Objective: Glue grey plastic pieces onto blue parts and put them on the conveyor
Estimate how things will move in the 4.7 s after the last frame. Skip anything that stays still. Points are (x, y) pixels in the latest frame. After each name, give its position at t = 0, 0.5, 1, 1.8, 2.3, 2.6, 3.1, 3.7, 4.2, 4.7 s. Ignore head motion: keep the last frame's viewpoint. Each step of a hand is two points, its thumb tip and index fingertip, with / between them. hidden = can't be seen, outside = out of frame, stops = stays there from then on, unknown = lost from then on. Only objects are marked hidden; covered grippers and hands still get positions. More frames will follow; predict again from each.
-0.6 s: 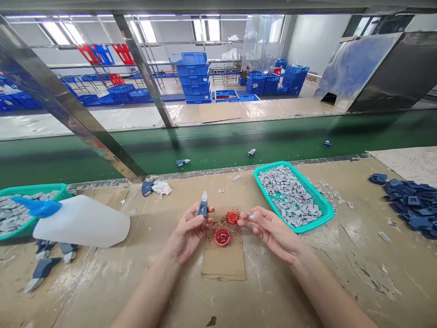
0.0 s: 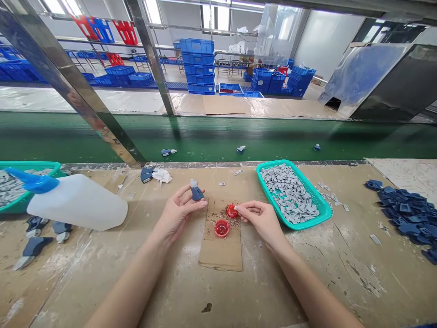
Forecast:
blue plastic part with grey tip: (197, 191) (206, 195) (223, 209) (239, 192) (214, 144) (200, 147) stops
blue plastic part with grey tip: (241, 149) (241, 149) (241, 149) (241, 149) (241, 149) (191, 140) (219, 171) (211, 206) (211, 208) (221, 216)
small grey plastic piece: hidden hidden hidden hidden hidden hidden hidden (239, 207) (236, 207) (228, 221)
left hand: (205, 201)/(197, 183) (210, 199)/(209, 194) (227, 215)/(223, 206) (231, 202)/(223, 178) (204, 151)/(205, 137) (185, 147)/(182, 144) (195, 182)/(196, 172) (211, 214)/(206, 206) (214, 216)/(208, 208) (224, 224)/(220, 215)
right hand: (239, 207)/(238, 211) (239, 207)/(240, 210) (237, 210)/(237, 213) (266, 198)/(261, 197) (287, 205)/(284, 209) (284, 195)/(283, 201) (276, 197)/(264, 192) (240, 207)/(240, 208) (238, 207)/(238, 211) (231, 222)/(234, 221)

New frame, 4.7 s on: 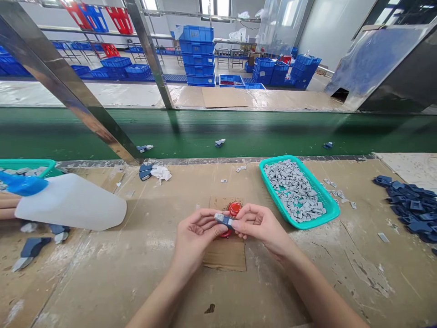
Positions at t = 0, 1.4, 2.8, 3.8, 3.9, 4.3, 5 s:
blue plastic part with grey tip: (225, 220) (129, 144) stops
blue plastic part with grey tip: (220, 142) (190, 140) (212, 202) (216, 208) (219, 211) (225, 216) (235, 180)
small grey plastic piece: hidden hidden (251, 203) (239, 206) (239, 209) (233, 216) hidden
left hand: (227, 225)/(222, 216) (194, 137)/(191, 135) (211, 206)/(203, 195) (220, 212)/(210, 204) (223, 215)/(214, 207) (228, 220)/(222, 212) (234, 190)/(230, 170)
right hand: (235, 224)/(237, 222) (291, 202)/(289, 201) (257, 201)/(257, 202) (242, 205)/(242, 209) (242, 208)/(243, 211) (236, 214)/(239, 219) (283, 192)/(275, 188)

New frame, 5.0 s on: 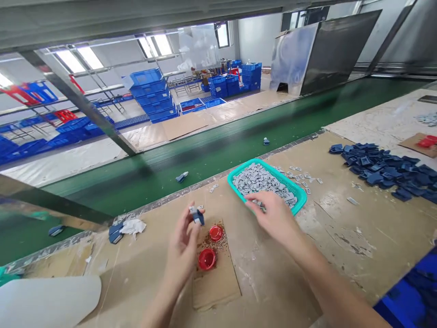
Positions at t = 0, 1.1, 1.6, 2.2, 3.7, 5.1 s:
blue plastic part with grey tip: (197, 215) (166, 189) stops
blue plastic part with grey tip: (182, 177) (155, 192) (171, 242) (183, 250) (166, 185) (115, 218)
blue plastic part with grey tip: (266, 141) (266, 141) (266, 141) (266, 141) (266, 141) (175, 234)
left hand: (202, 223)/(195, 203) (163, 190)/(162, 189) (178, 245)/(171, 234) (195, 248)/(189, 239) (167, 192)/(162, 178) (183, 239)/(175, 229)
right hand: (250, 204)/(243, 202) (254, 193)/(254, 196) (216, 238)/(221, 239) (215, 237)/(219, 238) (259, 205)/(257, 206) (227, 228)/(230, 229)

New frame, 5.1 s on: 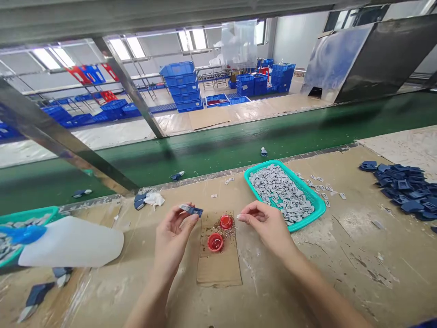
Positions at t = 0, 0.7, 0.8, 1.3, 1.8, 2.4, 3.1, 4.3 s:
blue plastic part with grey tip: (192, 210) (193, 221) (197, 223) (204, 230) (203, 191) (156, 191) (75, 190) (75, 190)
blue plastic part with grey tip: (264, 151) (264, 151) (264, 151) (264, 151) (264, 151) (204, 158) (192, 210) (211, 227)
small grey plastic piece: (239, 217) (225, 219) (225, 219) (220, 229) hidden hidden hidden hidden
small grey plastic piece: hidden hidden hidden hidden hidden hidden (228, 216) (220, 227)
left hand: (198, 216)/(192, 206) (205, 226)/(199, 216) (208, 228)/(203, 219) (217, 234)/(214, 225) (206, 199)/(206, 185) (207, 159)/(201, 156) (200, 216)/(191, 206) (218, 231)/(214, 219)
right hand: (239, 215)/(241, 218) (224, 217)/(229, 221) (225, 217)/(229, 221) (219, 228)/(226, 230) (268, 195)/(264, 192) (275, 191)/(266, 190) (229, 215)/(230, 217) (221, 228)/(226, 229)

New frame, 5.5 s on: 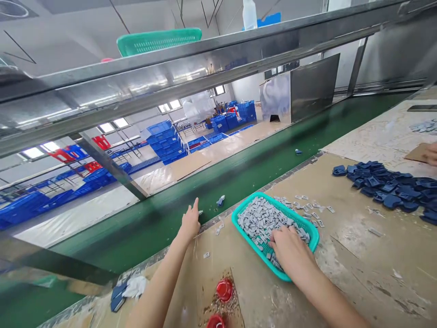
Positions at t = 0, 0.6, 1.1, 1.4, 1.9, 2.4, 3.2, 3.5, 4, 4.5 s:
blue plastic part with grey tip: (199, 213) (110, 287) stops
blue plastic part with grey tip: (221, 200) (197, 228) outside outside outside outside (188, 223) (186, 227) (176, 236) (160, 247)
small grey plastic piece: hidden (242, 268) (224, 293) (225, 295) (215, 323) outside hidden hidden hidden hidden
small grey plastic piece: hidden hidden hidden hidden hidden hidden hidden hidden (252, 255) (235, 283)
left hand: (198, 219)/(199, 199) (199, 225)/(204, 216) outside/(177, 315) outside/(191, 312) outside/(203, 322) outside/(212, 311) (189, 229)/(189, 213) (183, 232)/(186, 219) (178, 234)/(178, 226) (181, 235)/(182, 225)
right hand: (274, 240)/(274, 245) (242, 268)/(243, 266) (224, 294)/(229, 294) (224, 296)/(230, 296) (216, 324)/(221, 321) outside/(218, 323) (272, 240)/(273, 241) (269, 239)/(270, 245) (252, 255)/(249, 241) (235, 277)/(236, 283)

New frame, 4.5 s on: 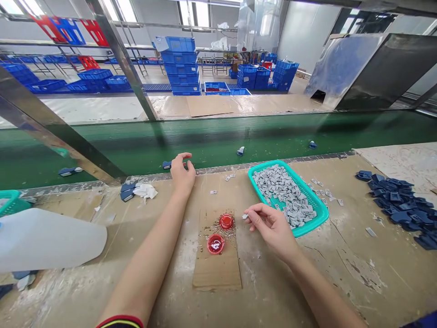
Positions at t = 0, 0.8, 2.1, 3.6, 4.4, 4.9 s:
blue plastic part with grey tip: (240, 150) (240, 150) (215, 198) (207, 197) (210, 148) (210, 148)
blue plastic part with grey tip: (312, 144) (312, 144) (312, 144) (312, 144) (213, 153) (188, 192)
small grey plastic piece: (245, 216) (234, 220) (256, 214) hidden hidden hidden
left hand: (189, 163)/(192, 155) (190, 164)/(194, 156) (208, 199)/(206, 188) (201, 199)/(192, 179) (227, 153)/(223, 147) (209, 200)/(206, 185)
right hand: (249, 212)/(244, 217) (237, 220)/(239, 223) (261, 218)/(261, 223) (279, 210)/(278, 204) (281, 208)/(274, 213) (277, 200)/(273, 197)

